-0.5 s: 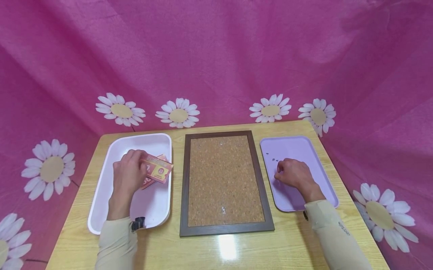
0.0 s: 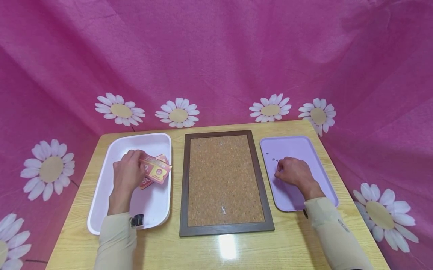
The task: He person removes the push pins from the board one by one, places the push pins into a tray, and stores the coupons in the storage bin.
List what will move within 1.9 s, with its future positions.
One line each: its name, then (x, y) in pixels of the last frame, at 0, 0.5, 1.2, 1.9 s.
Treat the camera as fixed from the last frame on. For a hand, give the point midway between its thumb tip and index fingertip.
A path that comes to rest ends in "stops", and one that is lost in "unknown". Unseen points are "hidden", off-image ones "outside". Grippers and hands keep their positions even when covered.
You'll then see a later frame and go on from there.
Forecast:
left hand: (149, 157) (150, 160) (148, 162) (148, 167)

